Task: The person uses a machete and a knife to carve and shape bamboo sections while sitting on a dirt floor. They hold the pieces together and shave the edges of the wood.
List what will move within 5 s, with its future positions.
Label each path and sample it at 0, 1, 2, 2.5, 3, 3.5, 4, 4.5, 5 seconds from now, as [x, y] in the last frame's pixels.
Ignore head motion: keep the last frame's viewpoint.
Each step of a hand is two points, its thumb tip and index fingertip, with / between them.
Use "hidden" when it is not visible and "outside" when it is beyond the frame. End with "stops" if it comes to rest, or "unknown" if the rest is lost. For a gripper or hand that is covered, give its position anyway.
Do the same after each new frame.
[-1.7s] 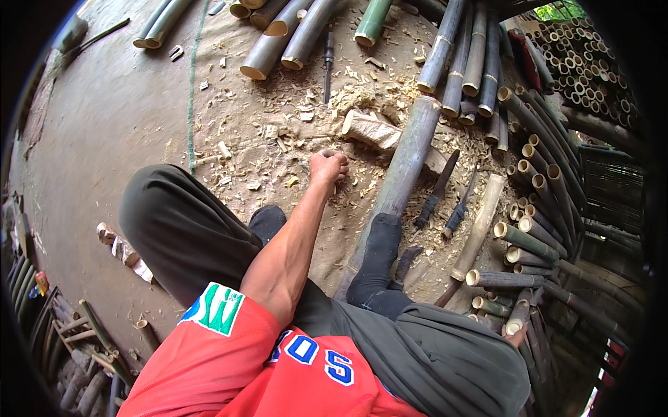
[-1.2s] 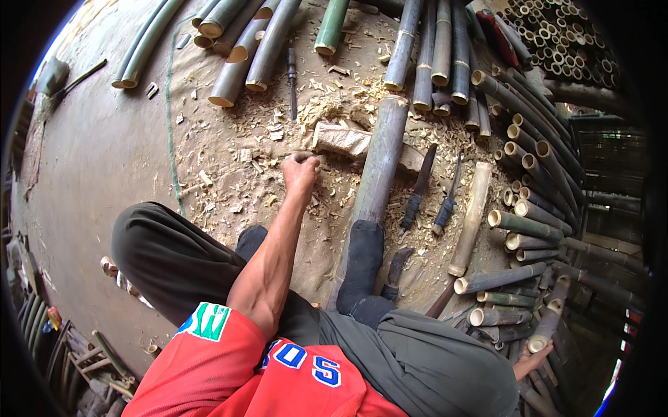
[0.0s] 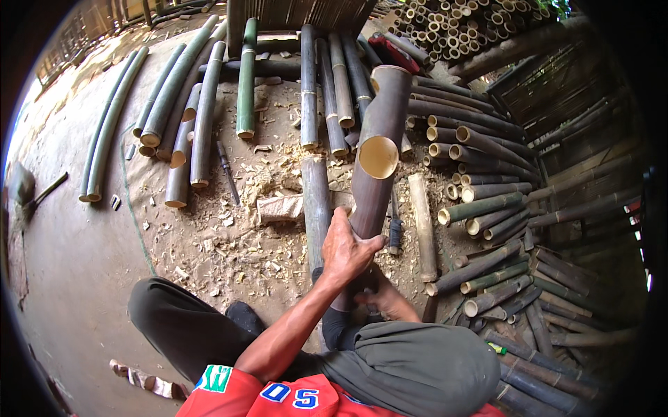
dark bamboo tube with oval cut-outs: [373, 182] [488, 240] [483, 247] stops
long grey bamboo pole with a pale node ring: [475, 268] [475, 268] [479, 267] [487, 198] [328, 182] [290, 198] [394, 206] [344, 108] [256, 174]
broad machete with a dark wrapped handle: [355, 220] [355, 220] [355, 220] [355, 220] [355, 220] [376, 217] [377, 206] [376, 230] [364, 232]
left hand: [380, 240]/[349, 213] [251, 220]/[249, 218] [254, 219]/[253, 224] [317, 181]/[306, 137] [289, 217]/[279, 190] [297, 211]/[283, 199] [444, 220]/[444, 186] [385, 145]/[370, 121] [276, 141]/[271, 150]
right hand: [353, 294]/[362, 255] [470, 250]/[471, 259] [443, 277]/[445, 280] [457, 286]/[476, 268] [467, 193]/[477, 182] [359, 225]/[365, 223] [401, 216]/[393, 222] [388, 221]/[383, 230] [364, 234]/[354, 232]

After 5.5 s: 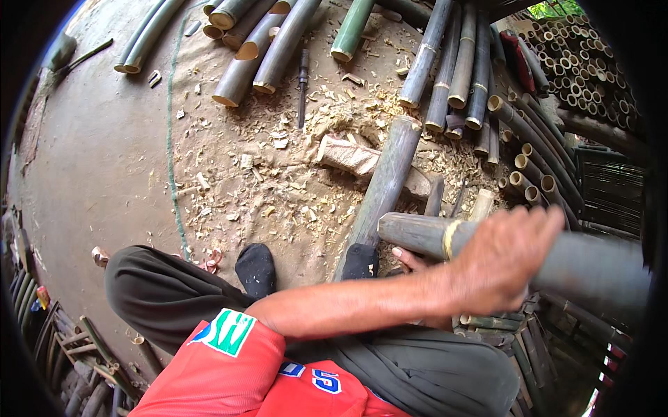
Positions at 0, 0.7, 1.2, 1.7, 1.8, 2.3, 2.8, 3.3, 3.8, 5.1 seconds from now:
long grey bamboo pole with a pale node ring: [527, 256] [487, 232] [500, 117] [268, 128] stops
broad machete with a dark wrapped handle: [433, 203] [422, 179] [428, 210] [433, 243] [439, 225] [372, 145] [368, 157] [365, 157] [367, 160] [360, 158]
pale worn bamboo mallet: [481, 206] [481, 206] [481, 206] [481, 206] [481, 206] [463, 237] [487, 229] [482, 209] [505, 163] [480, 168]
left hand: [518, 258]/[543, 218] [521, 246]/[529, 222] [464, 143]/[468, 122] [309, 181]/[295, 134] [373, 213]/[373, 166] [350, 150]/[328, 141] [352, 157]/[317, 143] [349, 157]/[321, 142] [345, 158]/[321, 145] [333, 155]/[319, 145]
right hand: [411, 230]/[427, 219] [409, 223]/[414, 213] [435, 233]/[438, 231] [437, 227]/[431, 223] [430, 213]/[424, 205] [451, 243]/[473, 241] [487, 240]/[472, 231] [473, 251]/[469, 218] [452, 225]/[472, 190] [466, 203]/[474, 172]

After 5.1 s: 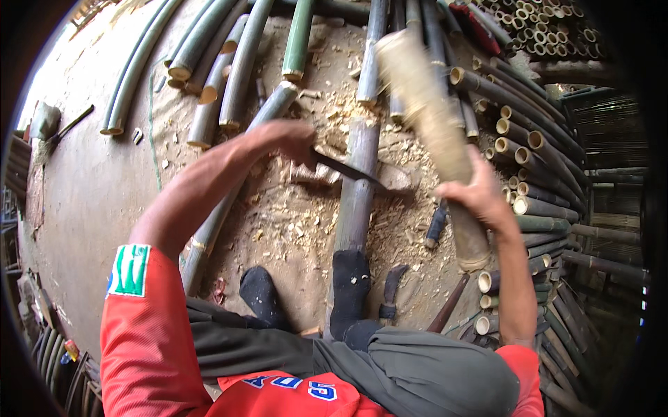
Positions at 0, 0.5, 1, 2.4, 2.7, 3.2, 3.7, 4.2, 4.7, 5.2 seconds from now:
broad machete with a dark wrapped handle: [336, 167] [328, 216] [325, 211] [317, 202] [320, 202] [321, 201] [322, 206] [335, 166] stops
pale worn bamboo mallet: [443, 146] [461, 212] [435, 203] [412, 216] [408, 215] [369, 265] [439, 137] [454, 172] [408, 188] [409, 174]
left hand: [313, 170]/[299, 163] [304, 216]/[301, 202] [303, 212]/[298, 202] [293, 198]/[295, 194] [293, 199]/[295, 197] [291, 197]/[292, 194] [309, 211]/[303, 203] [326, 170]/[294, 163] [320, 173]/[296, 165] [320, 174]/[298, 165]
right hand: [442, 187]/[448, 154] [453, 230]/[452, 224] [431, 244]/[442, 213] [427, 218]/[425, 207] [422, 229]/[420, 215] [405, 243]/[402, 231] [453, 204]/[466, 158] [449, 204]/[452, 173] [415, 218]/[424, 186] [417, 205]/[421, 174]

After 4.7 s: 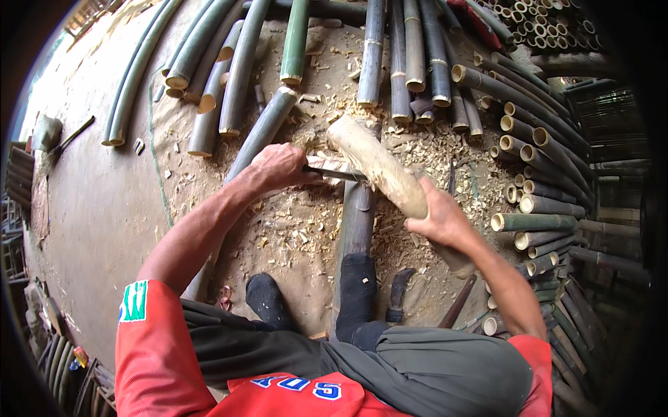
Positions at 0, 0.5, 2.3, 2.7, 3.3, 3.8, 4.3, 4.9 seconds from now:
broad machete with a dark wrapped handle: [326, 172] [324, 173] [324, 219] [319, 219] [318, 217] [316, 214] [314, 211] [315, 209]
pale worn bamboo mallet: [402, 190] [401, 176] [445, 190] [441, 193] [421, 202] [380, 222] [391, 221] [385, 242]
left hand: [313, 179]/[288, 172] [313, 180]/[290, 172] [302, 222]/[303, 204] [299, 230]/[292, 222] [295, 222]/[287, 210] [289, 216]/[284, 211] [288, 208]/[285, 207] [287, 204]/[284, 203]
right hand: [412, 220]/[420, 185] [412, 207]/[415, 174] [439, 218]/[442, 191] [438, 221]/[435, 200] [417, 232]/[421, 202] [407, 258]/[409, 216] [410, 231]/[403, 214] [408, 226]/[402, 211]

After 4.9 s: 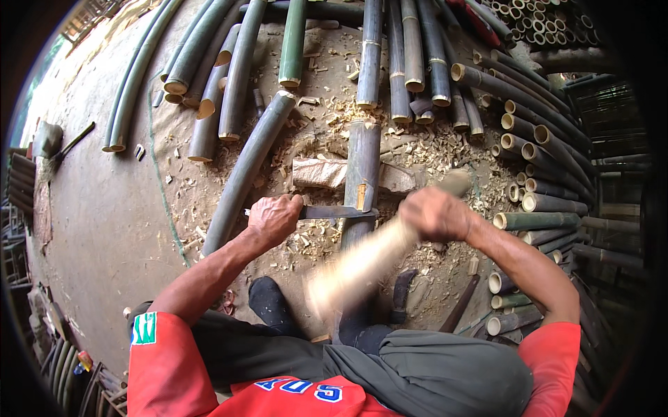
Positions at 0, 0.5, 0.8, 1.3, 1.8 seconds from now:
broad machete with a dark wrapped handle: [318, 212] [318, 207] [300, 202] [324, 180] [320, 181]
pale worn bamboo mallet: [388, 245] [387, 238] [403, 203] [448, 175] [397, 198]
left hand: [290, 208]/[288, 207] [287, 203]/[285, 202] [293, 201]/[295, 199] [310, 187]/[284, 183] [304, 188]/[278, 181]
right hand: [411, 228]/[405, 214] [409, 228]/[403, 213] [427, 206]/[420, 181] [437, 195]/[445, 166] [400, 229]/[410, 189]

